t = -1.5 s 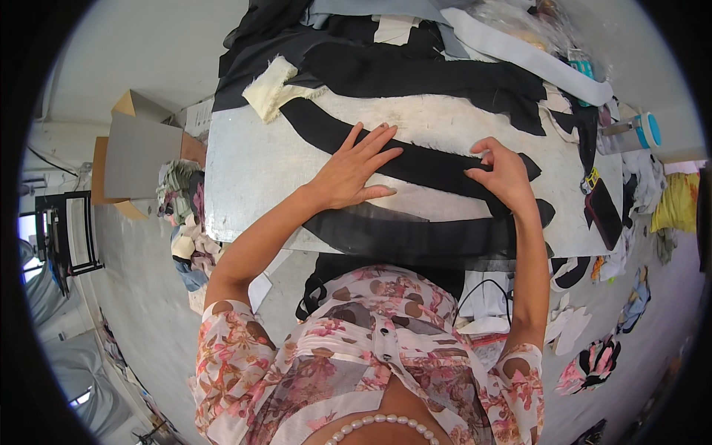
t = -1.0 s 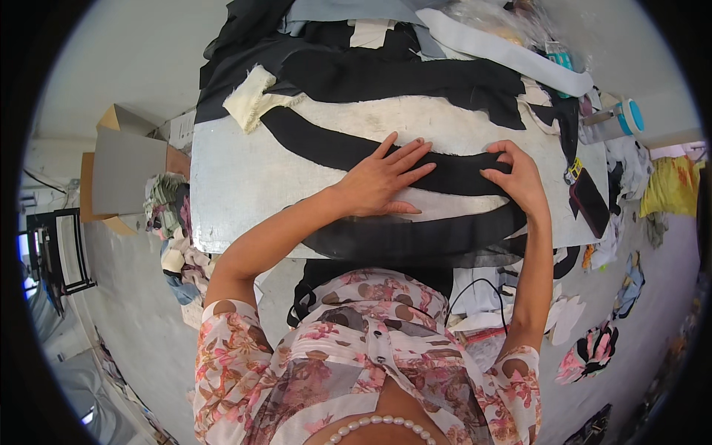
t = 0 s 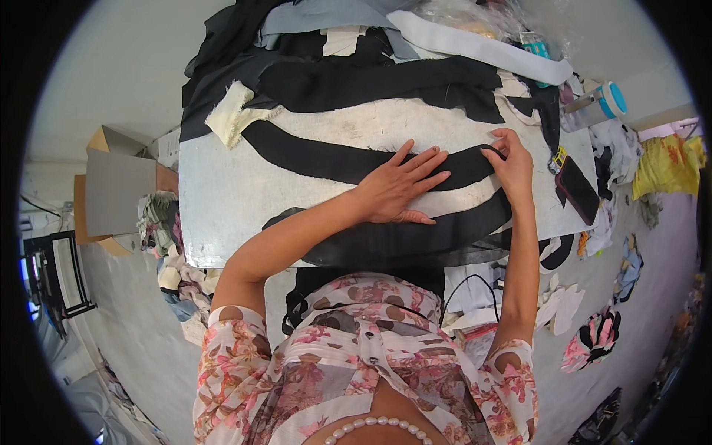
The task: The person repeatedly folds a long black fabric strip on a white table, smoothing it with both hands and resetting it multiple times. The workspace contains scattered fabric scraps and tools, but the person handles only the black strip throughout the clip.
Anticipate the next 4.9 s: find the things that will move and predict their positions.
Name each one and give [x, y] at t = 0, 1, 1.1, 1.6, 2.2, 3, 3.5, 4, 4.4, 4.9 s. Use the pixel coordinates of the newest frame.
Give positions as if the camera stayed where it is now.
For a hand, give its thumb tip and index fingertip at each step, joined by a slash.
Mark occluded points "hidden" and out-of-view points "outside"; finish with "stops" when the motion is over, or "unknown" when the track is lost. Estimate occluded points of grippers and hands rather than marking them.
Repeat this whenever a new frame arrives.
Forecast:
sheer black interfacing strip: [395, 241] [395, 241] [395, 241] [411, 219] [435, 200] [464, 167] [395, 182] [371, 168] [369, 168] [377, 171]
right hand: [484, 152]/[494, 134] [361, 219]/[366, 210] [356, 217]/[361, 207] [346, 191]/[355, 188] [454, 217]/[444, 188] [544, 192]/[546, 172] [494, 219]/[495, 194] [448, 194]/[449, 174] [444, 187]/[446, 168] [444, 177]/[447, 159]

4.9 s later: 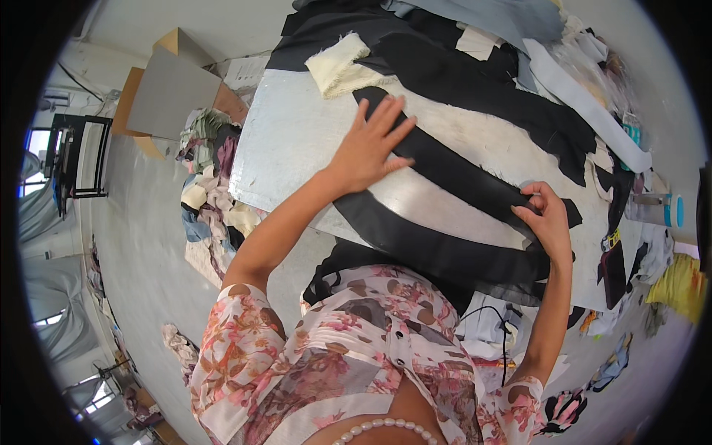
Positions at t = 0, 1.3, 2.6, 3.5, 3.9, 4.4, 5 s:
black curved fabric strip: [498, 99] [498, 99] [498, 99] [506, 106] [514, 106] [526, 109] [524, 178]
left hand: [411, 166]/[415, 121] [474, 244]/[505, 193] [502, 260]/[530, 214] [435, 171]/[438, 159] [403, 85]/[401, 76] [444, 31]/[447, 42] [449, 95]/[428, 82]
right hand: [516, 211]/[525, 196] [532, 203]/[544, 188] [568, 194]/[566, 193] [417, 60]/[422, 60] [427, 42]/[428, 41] [481, 69]/[468, 49] [584, 239]/[600, 232]

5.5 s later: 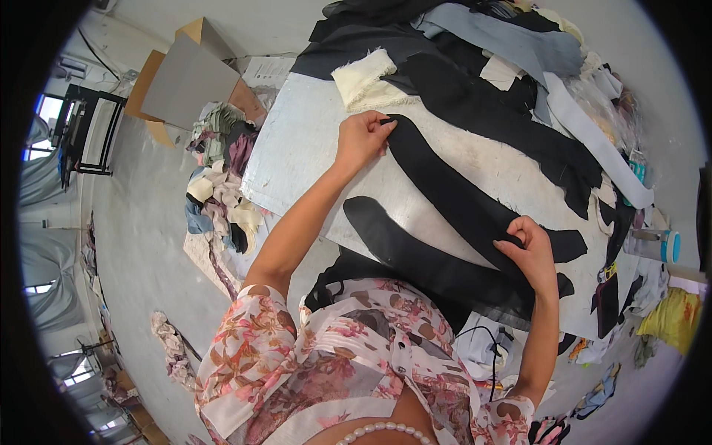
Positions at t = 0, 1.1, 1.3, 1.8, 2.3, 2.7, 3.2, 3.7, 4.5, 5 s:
left hand: [395, 123]/[392, 128] [419, 185]/[427, 143] [430, 212]/[446, 168] [438, 230]/[458, 180] [448, 235]/[470, 188] [467, 255]/[497, 210] [488, 273]/[520, 228] [508, 279]/[534, 235] [510, 282]/[539, 242] [532, 260]/[550, 228]
right hand: [498, 246]/[512, 238] [502, 222]/[513, 213] [502, 224]/[513, 212] [511, 224]/[523, 210] [510, 226]/[525, 210] [523, 230]/[535, 214] [532, 232]/[545, 217] [547, 237]/[559, 221] [577, 226]/[576, 226] [571, 244]/[571, 243]

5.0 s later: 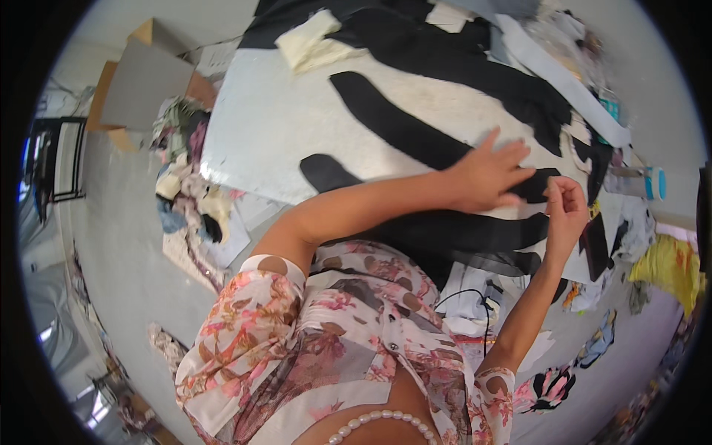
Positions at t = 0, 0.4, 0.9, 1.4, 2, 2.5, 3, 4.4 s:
sheer black interfacing strip: [423, 228] [430, 218] [424, 223] [428, 223] [488, 194] [493, 180] [433, 151] [440, 153]
left hand: [508, 202]/[523, 167] [306, 134]/[312, 120] [337, 176]/[332, 140] [369, 175]/[385, 169] [426, 115]/[433, 121] [402, 107]/[394, 114] [348, 87]/[339, 94] [408, 185]/[431, 143]
right hand: [548, 181]/[548, 180] [352, 192]/[360, 182] [383, 166]/[382, 164] [401, 171]/[397, 161] [515, 224]/[517, 184] [544, 218]/[551, 189] [486, 178]/[490, 154] [477, 170]/[488, 144]

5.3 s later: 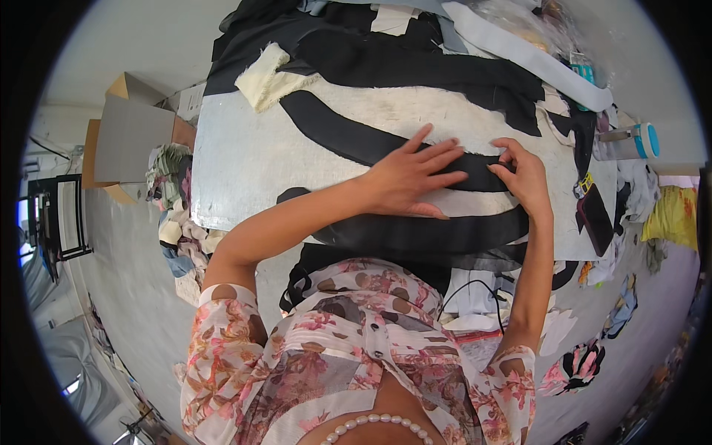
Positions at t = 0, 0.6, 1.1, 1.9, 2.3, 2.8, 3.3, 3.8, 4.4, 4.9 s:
black curved fabric strip: [423, 70] [423, 70] [423, 70] [439, 72] [438, 72] [447, 67] [422, 178] [400, 159] [395, 155] [403, 159]
right hand: [493, 169]/[496, 145] [527, 173]/[533, 152] [533, 145]/[530, 151] [347, 50]/[353, 50] [337, 41]/[337, 35] [478, 76]/[474, 61] [509, 217]/[514, 189] [451, 184]/[455, 166] [447, 173]/[451, 154] [452, 166]/[458, 147]

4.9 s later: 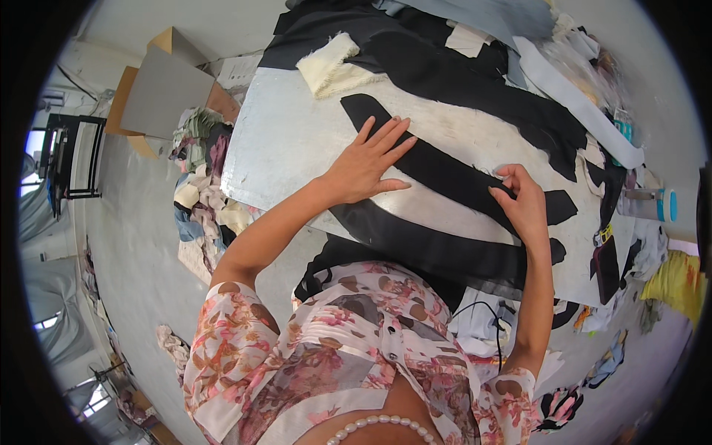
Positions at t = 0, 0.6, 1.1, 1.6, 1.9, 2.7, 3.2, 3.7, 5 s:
black curved fabric strip: [447, 175] [449, 177] [441, 170] [437, 171] [432, 169] [454, 169] stops
sheer black interfacing strip: [429, 247] [429, 247] [429, 247] [429, 247] [429, 247] [429, 247] [452, 244] [441, 236] [562, 212]
left hand: [408, 188]/[414, 137] [429, 204]/[442, 152] [451, 229]/[480, 181] [486, 245]/[511, 204] [485, 246]/[511, 204] [424, 142]/[433, 115] [351, 198]/[353, 174] [354, 199]/[348, 164] [494, 138]/[502, 145]
right hand: [492, 192]/[501, 175] [504, 191]/[516, 174] [525, 202]/[534, 185] [551, 212]/[560, 196] [557, 205]/[568, 192] [471, 217]/[474, 214] [379, 208]/[379, 205] [427, 179]/[423, 174] [610, 270]/[621, 244]

